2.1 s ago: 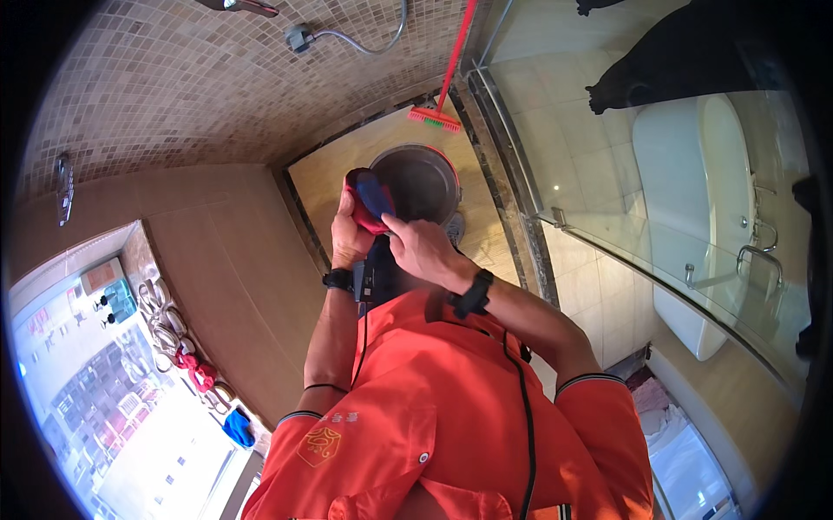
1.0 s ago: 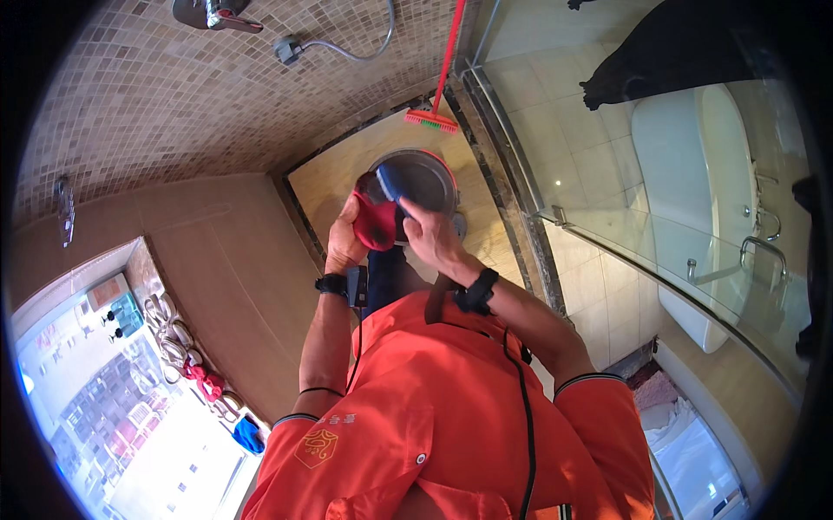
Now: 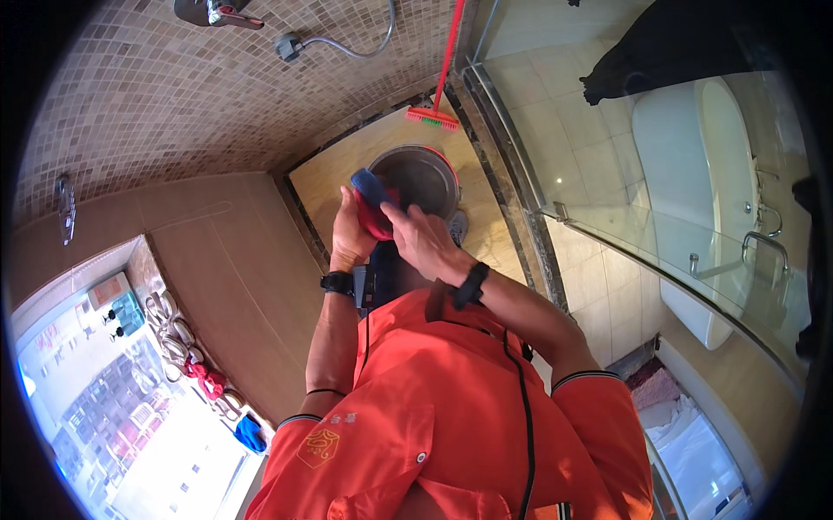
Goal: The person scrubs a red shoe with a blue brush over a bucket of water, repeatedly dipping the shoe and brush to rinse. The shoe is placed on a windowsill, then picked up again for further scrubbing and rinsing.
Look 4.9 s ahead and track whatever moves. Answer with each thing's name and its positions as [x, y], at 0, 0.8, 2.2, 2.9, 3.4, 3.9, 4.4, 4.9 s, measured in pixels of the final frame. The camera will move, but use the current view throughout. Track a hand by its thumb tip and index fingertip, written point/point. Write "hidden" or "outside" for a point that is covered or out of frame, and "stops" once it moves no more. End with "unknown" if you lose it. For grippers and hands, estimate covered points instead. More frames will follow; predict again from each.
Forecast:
blue scrub brush: [371, 190] [375, 202] [372, 198] [388, 194] [372, 203] [375, 197] [379, 200] [386, 206]
left hand: [339, 186]/[375, 176] [340, 194]/[360, 180] [342, 188]/[369, 177] [343, 195]/[357, 181] [346, 201]/[363, 194] [352, 205]/[369, 195] stops
right hand: [396, 225]/[386, 204] [399, 234]/[391, 211] [393, 236]/[385, 211] [402, 219]/[399, 203] [392, 240]/[385, 215] [400, 236]/[394, 209] [404, 231]/[395, 209] [412, 236]/[403, 215]

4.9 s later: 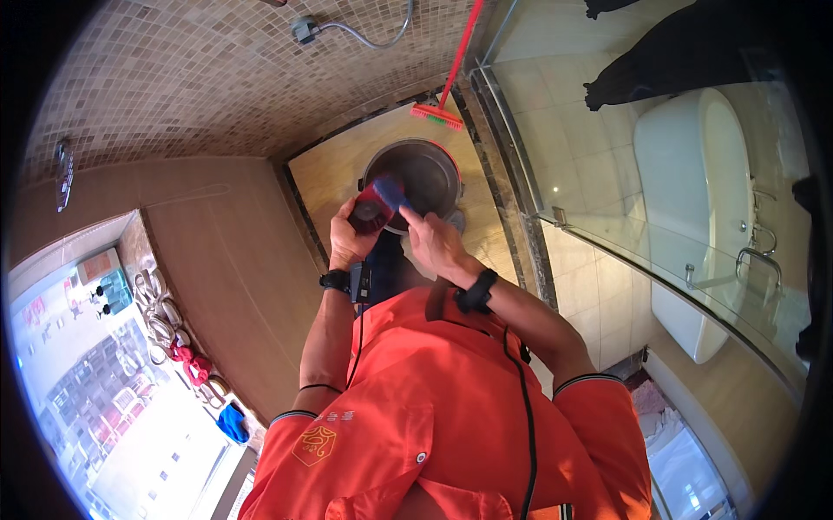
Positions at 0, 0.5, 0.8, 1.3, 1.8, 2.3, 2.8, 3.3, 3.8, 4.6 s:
red shoe: [375, 205] [387, 200] [410, 178] [398, 188] [374, 196] [369, 183] [375, 183] [392, 195] [380, 194] [393, 215]
blue scrub brush: [391, 195] [416, 194] [418, 204] [408, 202] [396, 200] [383, 185] [384, 178] [402, 178] [391, 206] [401, 204]
left hand: [354, 198]/[372, 190] [379, 205]/[383, 189] [412, 214]/[416, 188] [401, 205]/[396, 192] [382, 207]/[385, 192] [385, 213]/[380, 173] [385, 210]/[380, 167] [386, 206]/[392, 177] [355, 183]/[389, 177] [370, 201]/[394, 200]
right hand: [414, 228]/[407, 206] [429, 208]/[424, 192] [426, 204]/[418, 194] [430, 199]/[422, 186] [417, 237]/[411, 214] [398, 218]/[393, 200] [399, 212]/[396, 196] [418, 204]/[412, 189] [407, 240]/[403, 221] [418, 228]/[412, 218]

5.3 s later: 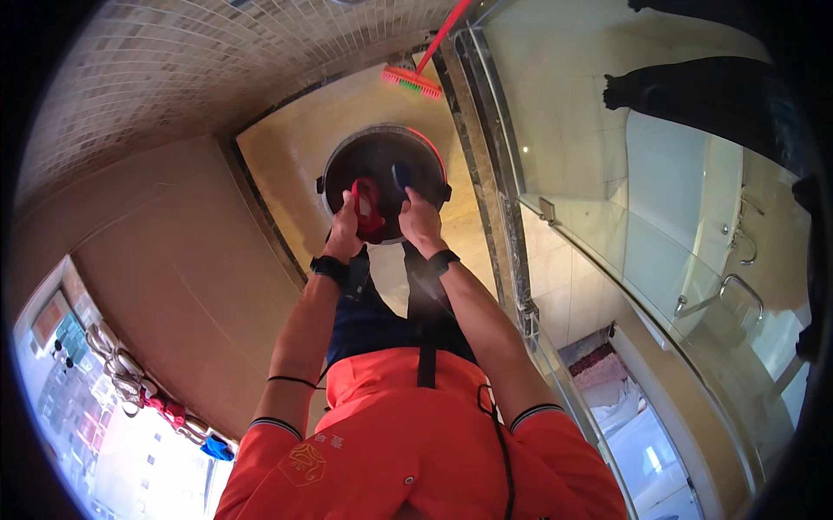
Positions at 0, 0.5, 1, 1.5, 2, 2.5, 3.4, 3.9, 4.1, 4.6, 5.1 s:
red shoe: [367, 209] [360, 207] [363, 198] [353, 194] [343, 198] [332, 199] [344, 193] [340, 195] [350, 189] [347, 199] [359, 204]
blue scrub brush: [402, 178] [372, 206] [367, 193] [362, 190] [357, 220] [358, 228] [360, 230] [351, 239] [351, 211] [374, 195] [371, 199]
left hand: [344, 190]/[367, 195] [339, 190]/[362, 195] [340, 191]/[369, 196] [334, 187]/[366, 192] [310, 190]/[352, 186] [310, 193]/[336, 184] [297, 183]/[339, 168] [294, 179]/[335, 161] [302, 181]/[338, 165] [307, 195]/[336, 179] [322, 189]/[358, 180]
right hand: [403, 204]/[404, 190] [384, 238]/[381, 219] [372, 225]/[374, 207] [370, 228]/[370, 207] [376, 264]/[371, 240] [391, 263]/[384, 238] [382, 282]/[377, 250] [380, 289]/[373, 258] [372, 257]/[369, 227] [390, 240]/[388, 215] [384, 248]/[382, 222]

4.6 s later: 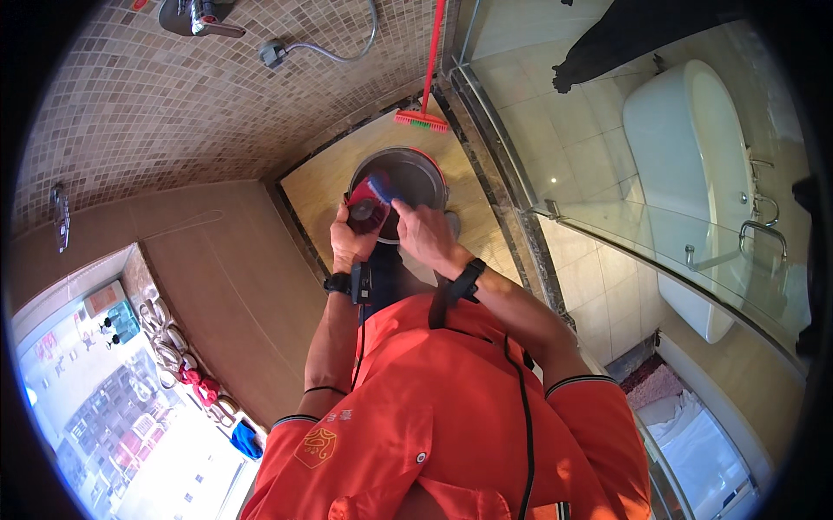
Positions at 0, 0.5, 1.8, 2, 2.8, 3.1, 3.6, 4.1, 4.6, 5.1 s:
red shoe: [368, 205] [377, 206] [375, 209] [372, 220] [375, 215] [364, 213] [363, 215] [370, 213] [379, 214] [388, 206]
blue scrub brush: [383, 190] [380, 192] [385, 189] [380, 203] [377, 188] [373, 206] [375, 210] [391, 204] [402, 192] [406, 200]
left hand: [337, 203]/[359, 190] [348, 195]/[374, 188] [357, 211]/[371, 197] [355, 212]/[370, 201] [354, 195]/[384, 192] [342, 195]/[373, 189] [341, 197]/[368, 189] [345, 196]/[370, 189] [358, 195]/[379, 191] [376, 198]/[386, 193]
right hand: [398, 224]/[396, 205] [393, 228]/[391, 209] [398, 223]/[394, 203] [394, 246]/[390, 223] [392, 223]/[389, 203] [391, 244]/[385, 220] [396, 250]/[390, 227] [407, 233]/[403, 215] [416, 209]/[412, 197] [416, 209]/[412, 198]

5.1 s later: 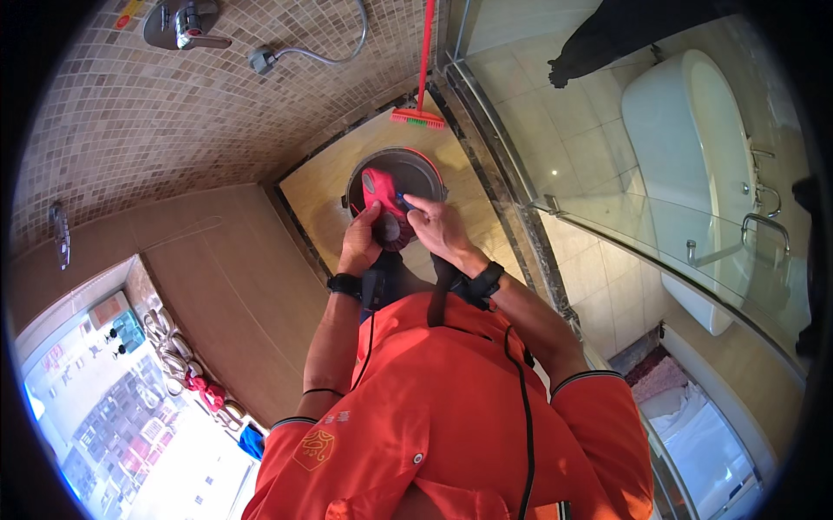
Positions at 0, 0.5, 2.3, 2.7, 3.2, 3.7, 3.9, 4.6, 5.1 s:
red shoe: [385, 208] [369, 214] [375, 210] [364, 202] [354, 189] [347, 192] [340, 197] [287, 356] [303, 442]
blue scrub brush: [402, 203] [376, 210] [384, 213] [368, 214] [393, 187] [393, 198] [395, 194] [307, 324] [307, 432]
left hand: [373, 200]/[383, 195] [353, 203]/[366, 193] [365, 213]/[374, 207] [349, 207]/[363, 197] [340, 195]/[351, 187] [332, 202]/[349, 192] [327, 213]/[344, 197] [281, 376]/[281, 354] [300, 458]/[292, 438]
right hand: [412, 212]/[408, 200] [390, 231]/[386, 215] [395, 229]/[396, 218] [387, 229]/[383, 219] [406, 208]/[405, 197] [408, 210]/[404, 201] [408, 206]/[401, 198] [336, 324]/[323, 313] [320, 428]/[310, 421]

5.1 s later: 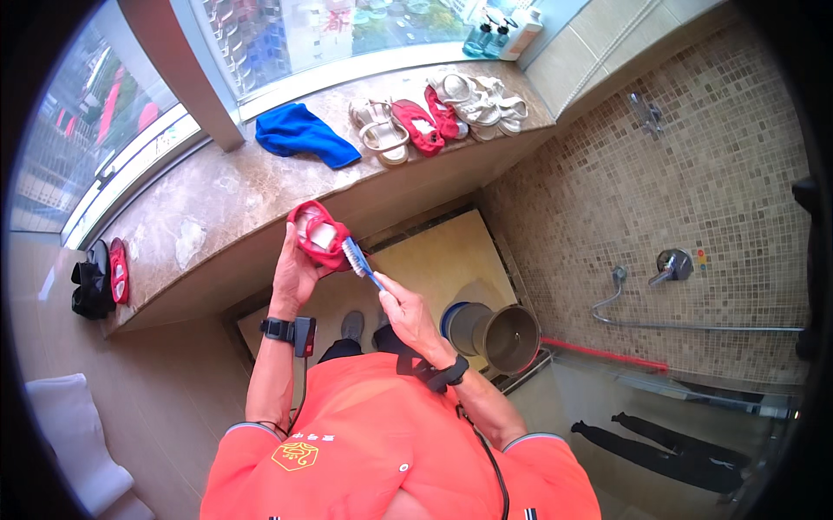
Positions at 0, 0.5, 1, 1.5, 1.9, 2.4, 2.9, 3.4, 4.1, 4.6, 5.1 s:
red shoe: [320, 237] [225, 256] [179, 270] [144, 261] [135, 261] [141, 251] [137, 253] [135, 254] [101, 262] [119, 267] [122, 273]
blue scrub brush: [358, 260] [269, 260] [209, 281] [168, 255] [162, 257] [153, 242] [145, 242] [144, 250] [110, 245] [135, 261] [168, 247]
left hand: [295, 225]/[318, 215] [233, 262]/[216, 241] [175, 267]/[171, 257] [139, 271]/[149, 265] [146, 270]/[137, 260] [156, 261]/[147, 254] [155, 263]/[141, 255] [155, 274]/[142, 264] [93, 259]/[91, 253] [136, 280]/[126, 268] [171, 271]/[164, 259]
right hand: [385, 292]/[380, 272] [311, 274]/[294, 260] [243, 283]/[231, 273] [191, 266]/[185, 255] [181, 264]/[177, 255] [170, 252]/[167, 243] [162, 253]/[159, 243] [165, 262]/[158, 250] [135, 261]/[126, 248] [152, 271]/[147, 261] [188, 264]/[185, 251]

